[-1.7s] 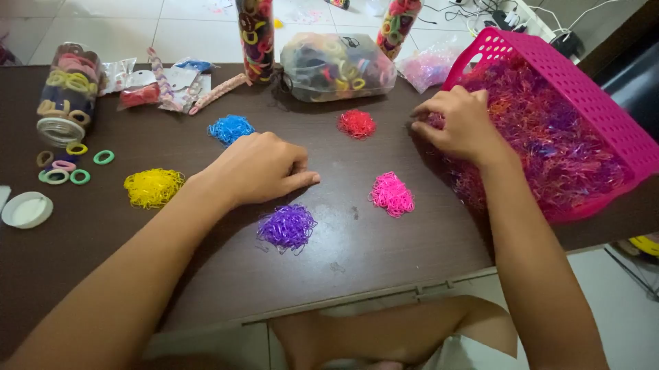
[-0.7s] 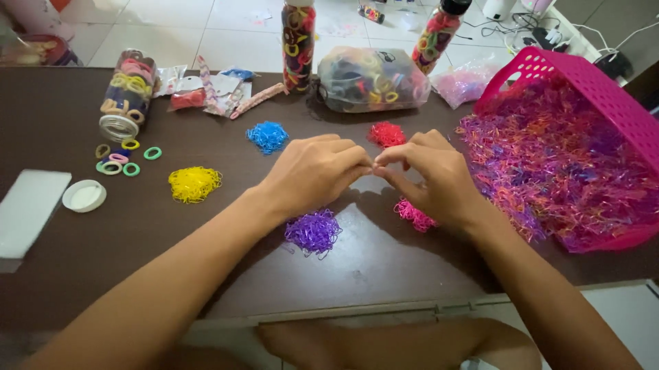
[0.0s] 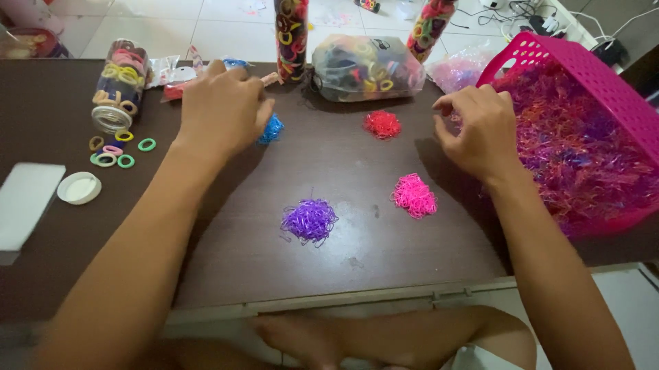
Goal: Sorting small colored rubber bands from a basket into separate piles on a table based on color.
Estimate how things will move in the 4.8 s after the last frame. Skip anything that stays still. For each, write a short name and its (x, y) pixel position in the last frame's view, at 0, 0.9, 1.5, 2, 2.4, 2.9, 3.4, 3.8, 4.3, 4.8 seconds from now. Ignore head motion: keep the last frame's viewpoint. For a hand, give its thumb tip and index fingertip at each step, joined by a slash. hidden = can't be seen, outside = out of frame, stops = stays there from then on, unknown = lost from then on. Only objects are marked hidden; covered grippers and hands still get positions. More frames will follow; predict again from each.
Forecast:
small red rubber band: hidden hidden hidden hidden (449, 126) (430, 134) (401, 112) hidden hidden hidden
left hand: (269, 99)/(255, 96) (310, 140)/(305, 118) (339, 165)/(338, 149) (340, 165)/(338, 150) (344, 163)/(341, 151) (349, 136)/(334, 134) (350, 136)/(341, 130) (349, 136)/(340, 129) (381, 165)/(392, 150) (385, 163)/(386, 138)
right hand: (436, 114)/(436, 109) (490, 127)/(482, 110) (476, 135)/(483, 132) (466, 141)/(473, 133) (456, 130)/(450, 124) (437, 140)/(436, 132) (403, 115)/(403, 108) (477, 88)/(475, 89) (469, 134)/(471, 128) (471, 130)/(465, 128)

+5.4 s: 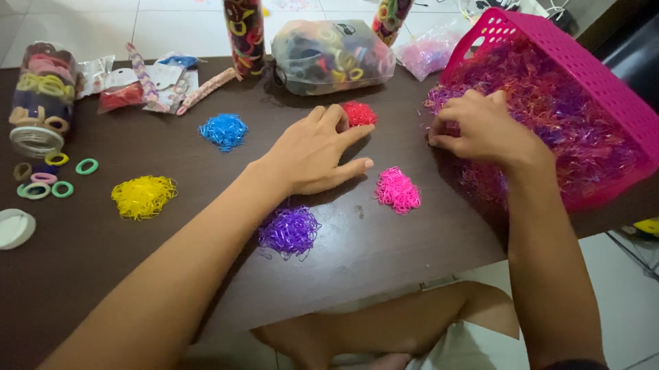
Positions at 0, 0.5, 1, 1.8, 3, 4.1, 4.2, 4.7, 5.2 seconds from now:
small pink rubber band: (428, 139) (400, 155) (377, 170) hidden hidden hidden hidden hidden hidden
small purple rubber band: hidden hidden hidden (420, 121) (371, 148) (304, 207) (303, 207) (303, 207) hidden
left hand: (371, 162)/(368, 131) (370, 163)/(363, 138) (370, 161)/(365, 139) (362, 160)/(363, 145) (366, 153)/(368, 146) (301, 205)/(281, 206) (301, 205)/(281, 205) (300, 206)/(280, 203) (345, 159)/(347, 143)
right hand: (435, 145)/(439, 136) (410, 156)/(408, 149) (393, 161)/(385, 172) (422, 121)/(436, 116) (373, 150)/(372, 133) (432, 97)/(430, 83) (431, 98)/(431, 91) (434, 97)/(432, 94) (401, 121)/(397, 116)

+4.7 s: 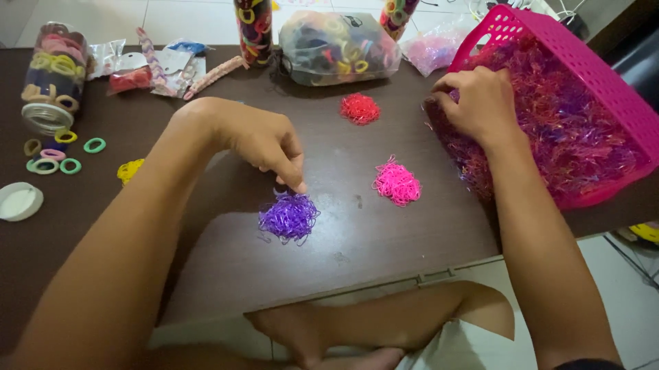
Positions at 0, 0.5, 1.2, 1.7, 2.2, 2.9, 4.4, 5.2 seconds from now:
small yellow rubber band: hidden (398, 110) (271, 134) (154, 155) (134, 153) hidden hidden hidden
left hand: (301, 191)/(281, 188) (347, 147)/(350, 133) (206, 116)/(178, 120) (143, 147)/(134, 160) (125, 150)/(125, 163) (172, 171)/(169, 166) (209, 158)/(205, 164) (291, 165)/(262, 189)
right hand: (439, 93)/(436, 90) (404, 114)/(400, 108) (400, 111)/(402, 112) (406, 110)/(405, 110) (406, 110)/(403, 110) (425, 92)/(423, 93) (442, 97)/(440, 91) (432, 104)/(434, 91)

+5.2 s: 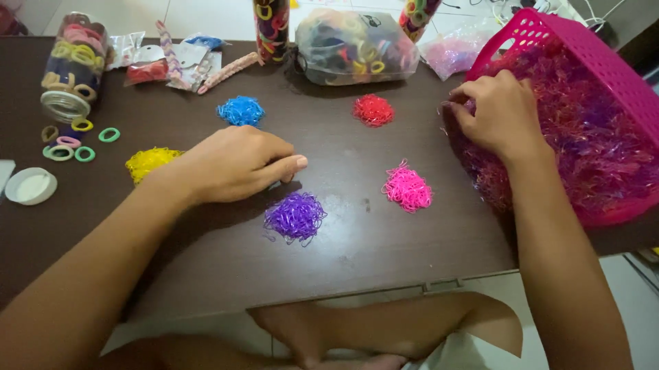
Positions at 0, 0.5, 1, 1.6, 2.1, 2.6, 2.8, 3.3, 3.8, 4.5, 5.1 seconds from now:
small blue rubber band: hidden hidden hidden hidden (429, 118) (393, 132) (375, 137) hidden hidden hidden hidden
left hand: (303, 161)/(273, 184) (356, 147)/(320, 156) (352, 143)/(316, 154) (350, 141)/(330, 155) (350, 143)/(331, 154) (354, 148)/(353, 133) (369, 155)/(370, 145) (243, 77)/(253, 74) (260, 94)/(251, 64) (242, 151)/(269, 104) (267, 129)/(266, 113)
right hand: (452, 106)/(455, 93) (497, 99)/(472, 84) (455, 99)/(457, 93) (465, 101)/(467, 94) (433, 127)/(433, 115) (399, 136)/(393, 131) (377, 139)/(376, 136) (408, 115)/(408, 109) (424, 107)/(424, 103) (437, 99)/(436, 98) (460, 107)/(456, 99)

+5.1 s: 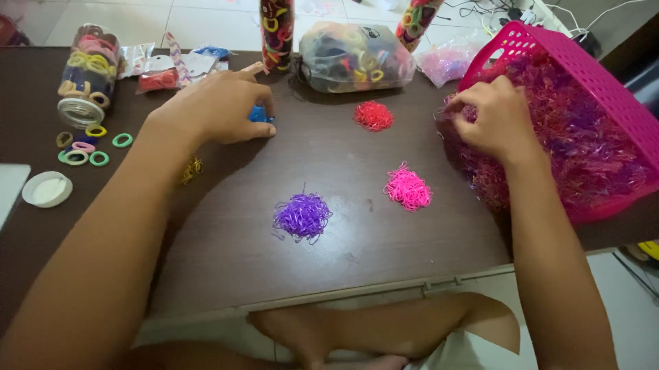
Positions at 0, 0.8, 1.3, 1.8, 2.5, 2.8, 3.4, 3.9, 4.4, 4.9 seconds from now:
small red rubber band: hidden hidden hidden hidden hidden hidden (431, 121) (427, 129) (409, 119) hidden
right hand: (453, 113)/(448, 105) (473, 110)/(461, 110) (460, 116)/(461, 113) (456, 114)/(458, 110) (442, 120)/(454, 113) (448, 116)/(457, 117) (436, 126)/(434, 122) (433, 129)/(435, 133) (411, 121)/(409, 120) (411, 108)/(400, 92)

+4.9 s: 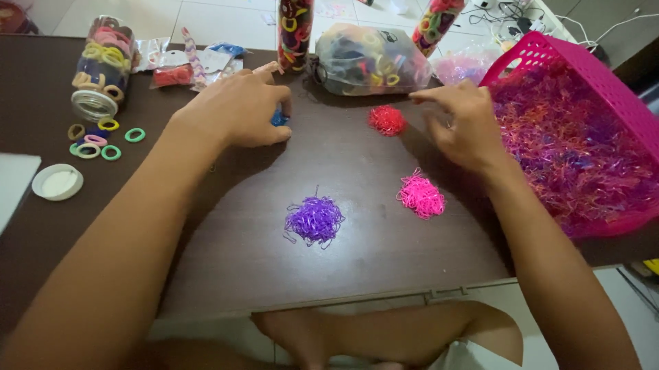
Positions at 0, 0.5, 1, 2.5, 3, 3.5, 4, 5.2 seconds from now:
small pink rubber band: hidden hidden hidden hidden hidden (467, 111) (459, 112) (406, 177)
right hand: (426, 113)/(416, 96) (390, 137)/(388, 97) (476, 89)/(465, 88) (464, 121)/(464, 109) (465, 116)/(470, 111) (474, 114)/(473, 113) (462, 116)/(465, 116) (444, 171)/(407, 177)

